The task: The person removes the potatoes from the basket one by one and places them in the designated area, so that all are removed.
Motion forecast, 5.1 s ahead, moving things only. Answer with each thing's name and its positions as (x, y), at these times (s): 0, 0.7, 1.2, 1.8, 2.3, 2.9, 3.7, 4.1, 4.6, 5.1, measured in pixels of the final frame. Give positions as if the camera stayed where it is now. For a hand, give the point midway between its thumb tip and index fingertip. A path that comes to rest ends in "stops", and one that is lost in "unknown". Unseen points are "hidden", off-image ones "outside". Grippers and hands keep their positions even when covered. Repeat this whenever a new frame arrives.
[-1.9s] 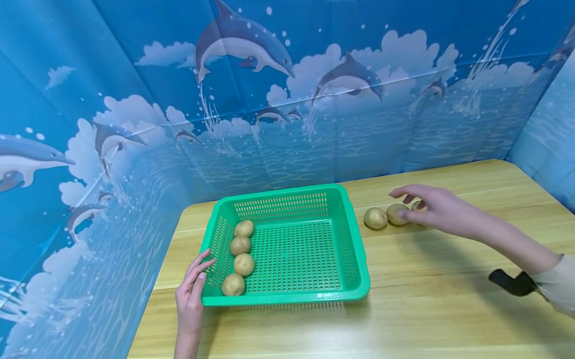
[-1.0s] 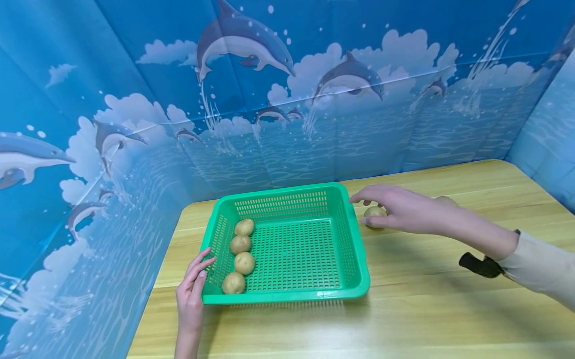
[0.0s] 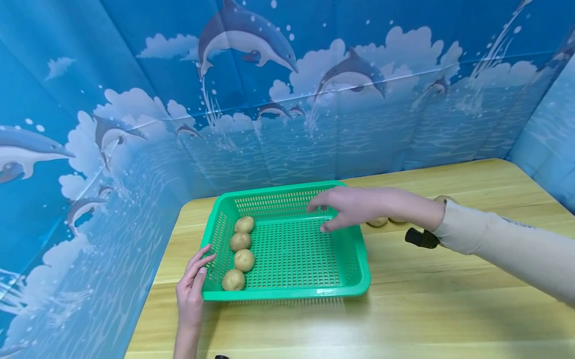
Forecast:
right hand: (321, 221) (284, 208) (263, 209) (254, 217) (250, 223) (253, 228) (253, 229) (254, 233) (256, 234) (255, 228)

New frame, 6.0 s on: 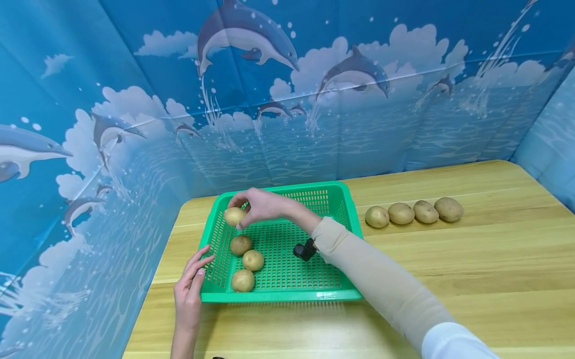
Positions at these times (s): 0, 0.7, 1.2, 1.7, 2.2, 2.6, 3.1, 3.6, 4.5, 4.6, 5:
oval yellow potato: (235, 216) (242, 211) (251, 210) (264, 207) (287, 207) (311, 207) (336, 209) (359, 214) (387, 238) stops
right hand: (242, 220) (248, 215) (257, 213) (270, 212) (293, 212) (316, 212) (343, 211) (365, 216) (392, 238) stops

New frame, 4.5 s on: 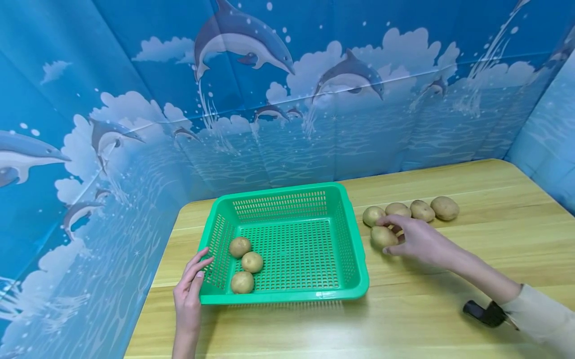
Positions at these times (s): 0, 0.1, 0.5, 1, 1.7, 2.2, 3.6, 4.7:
right hand: (389, 237) (390, 239) (390, 241) (390, 239) (392, 233) (379, 225) (332, 234) (299, 237)

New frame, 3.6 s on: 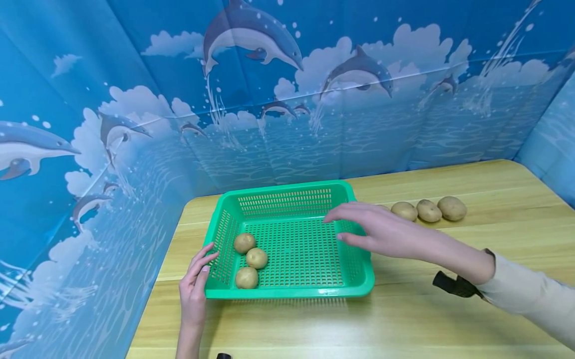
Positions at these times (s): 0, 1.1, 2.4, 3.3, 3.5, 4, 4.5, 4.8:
right hand: (339, 232) (305, 235) (266, 230) (265, 254) stops

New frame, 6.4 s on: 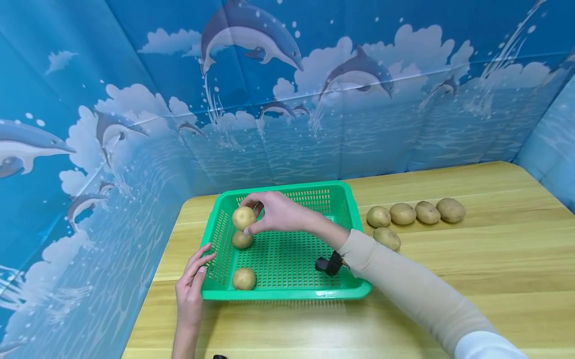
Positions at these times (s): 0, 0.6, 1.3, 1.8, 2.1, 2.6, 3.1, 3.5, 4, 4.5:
round yellow potato: (244, 218) (255, 209) (279, 210) (306, 213) (323, 215) (348, 221) (371, 228) (390, 236) (423, 240) (419, 241)
right hand: (252, 223) (262, 214) (285, 212) (313, 215) (329, 218) (355, 222) (377, 227) (396, 236) (427, 243) (425, 242)

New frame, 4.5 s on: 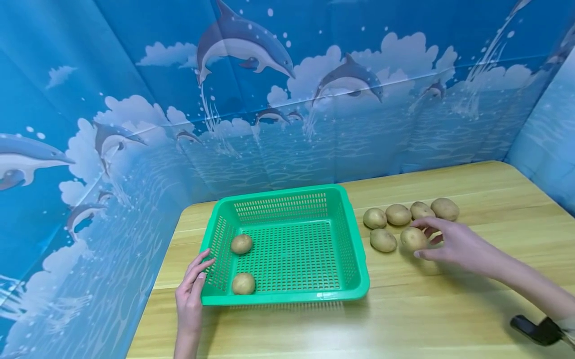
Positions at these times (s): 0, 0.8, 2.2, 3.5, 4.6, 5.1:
right hand: (419, 240) (416, 240) (418, 233) (381, 231) (342, 238) (318, 237)

